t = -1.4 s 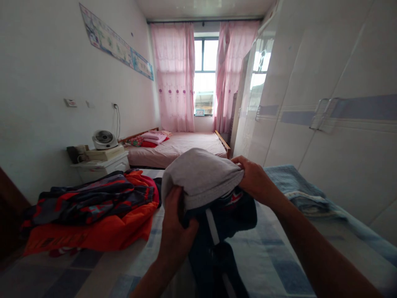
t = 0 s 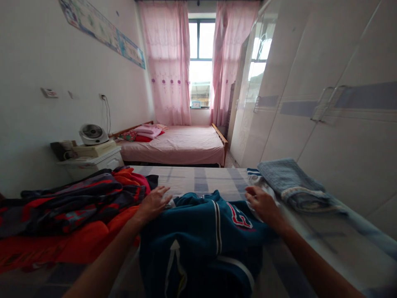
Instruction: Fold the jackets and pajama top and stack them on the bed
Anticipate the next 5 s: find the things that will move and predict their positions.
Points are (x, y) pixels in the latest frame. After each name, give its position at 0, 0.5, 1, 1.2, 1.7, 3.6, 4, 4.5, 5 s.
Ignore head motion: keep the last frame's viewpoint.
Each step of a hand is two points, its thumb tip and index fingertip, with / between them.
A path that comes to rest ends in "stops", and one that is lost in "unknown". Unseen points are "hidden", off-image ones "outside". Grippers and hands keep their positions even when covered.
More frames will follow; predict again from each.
teal varsity jacket with grey sleeves: (202, 240) (207, 223) (209, 229) (212, 231) (212, 212) (206, 228) (206, 229) (205, 221) (203, 210)
left hand: (170, 196)/(171, 189) (162, 177)/(165, 174) (171, 196)/(170, 187) (175, 187)/(174, 181) (183, 177)/(183, 178) unknown
right hand: (247, 195)/(244, 192) (237, 181)/(236, 185) (242, 196)/(240, 188) (246, 190)/(245, 184) (227, 180)/(227, 181) (267, 198)/(265, 201) (266, 198)/(270, 189) (234, 180)/(234, 177) (223, 175)/(223, 175)

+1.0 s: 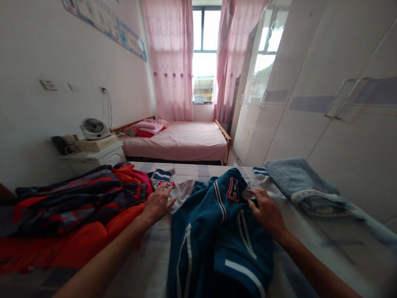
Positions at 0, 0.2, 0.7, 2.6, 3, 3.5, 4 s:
teal varsity jacket with grey sleeves: (214, 232) (217, 233) (217, 213) (210, 229) (210, 231) (209, 221) (206, 209)
left hand: (174, 195)/(173, 185) (177, 185)/(176, 179) (186, 175)/(186, 176) unknown
right hand: (250, 197)/(247, 189) (254, 191)/(253, 184) (233, 179)/(233, 180) (276, 200)/(273, 202) (276, 200)/(280, 190) (241, 179)/(239, 175) (228, 173)/(228, 173)

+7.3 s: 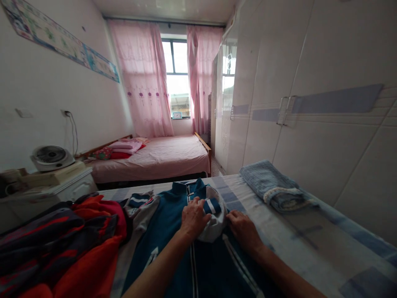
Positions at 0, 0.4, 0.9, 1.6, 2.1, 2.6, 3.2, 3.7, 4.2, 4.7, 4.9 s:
teal varsity jacket with grey sleeves: (194, 240) (195, 237) (193, 242) (195, 232) (195, 236) (195, 235) (189, 241) (189, 233) (192, 227) (181, 234) (186, 237)
left hand: (209, 215)/(208, 205) (181, 219)/(189, 224) (164, 255)/(168, 231) (179, 259)/(194, 240) (187, 275)/(188, 254) (171, 251)/(178, 234) (204, 291)/(205, 262) (138, 201)/(136, 198) (142, 196)/(139, 194) (167, 195)/(171, 190) (193, 246)/(201, 225)
right hand: (232, 222)/(226, 222) (248, 208)/(245, 209) (234, 232)/(229, 230) unknown

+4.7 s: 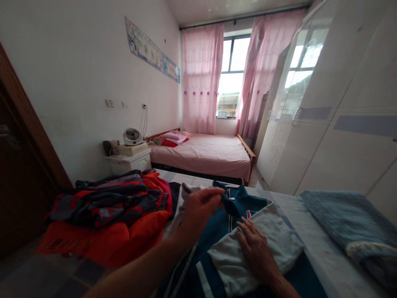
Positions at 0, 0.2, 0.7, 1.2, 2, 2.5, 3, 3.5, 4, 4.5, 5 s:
teal varsity jacket with grey sleeves: (230, 242) (229, 246) (233, 253) (230, 249) (231, 247) (230, 241) (232, 246) (233, 255) (232, 254) (233, 256) (234, 255)
left hand: (221, 195)/(223, 191) (239, 261)/(251, 243) (228, 269)/(232, 255) (200, 224)/(201, 215) (202, 196)/(202, 193) (202, 187)/(201, 182) (191, 221)/(197, 216) (187, 214)/(193, 212) (187, 198)/(186, 198) (200, 204)/(202, 197) (211, 217)/(213, 212)
right hand: (240, 232)/(237, 223) (247, 224)/(237, 229) (238, 198)/(235, 189) (284, 280)/(279, 284) (282, 281)/(277, 271) unknown

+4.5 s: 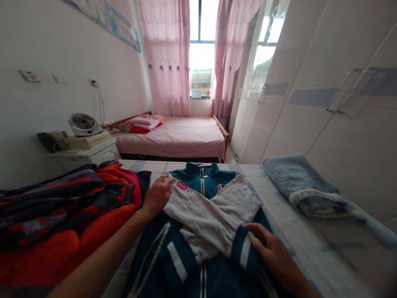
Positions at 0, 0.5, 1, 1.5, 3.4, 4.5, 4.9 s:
teal varsity jacket with grey sleeves: (203, 228) (205, 227) (205, 214) (206, 215) outside (259, 283) (259, 283)
left hand: (172, 188)/(174, 180) (183, 198)/(186, 192) (182, 176)/(182, 171) (185, 169)/(183, 168) (136, 277)/(147, 267) outside outside/(280, 283)
right hand: (250, 233)/(244, 226) (250, 228)/(243, 227) (233, 177)/(228, 168) (229, 171)/(226, 170) outside/(188, 278) outside/(287, 259) (311, 276)/(302, 243)

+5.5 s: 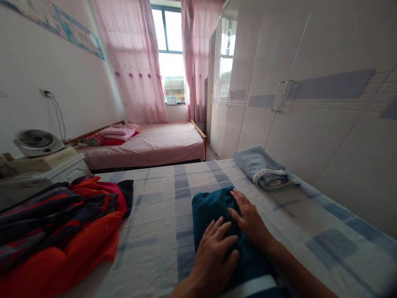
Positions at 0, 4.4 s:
black, grey and red patterned top: (50, 219) (17, 233)
left hand: (234, 253)/(241, 237) outside
right hand: (232, 209)/(232, 195) (211, 216)/(205, 213)

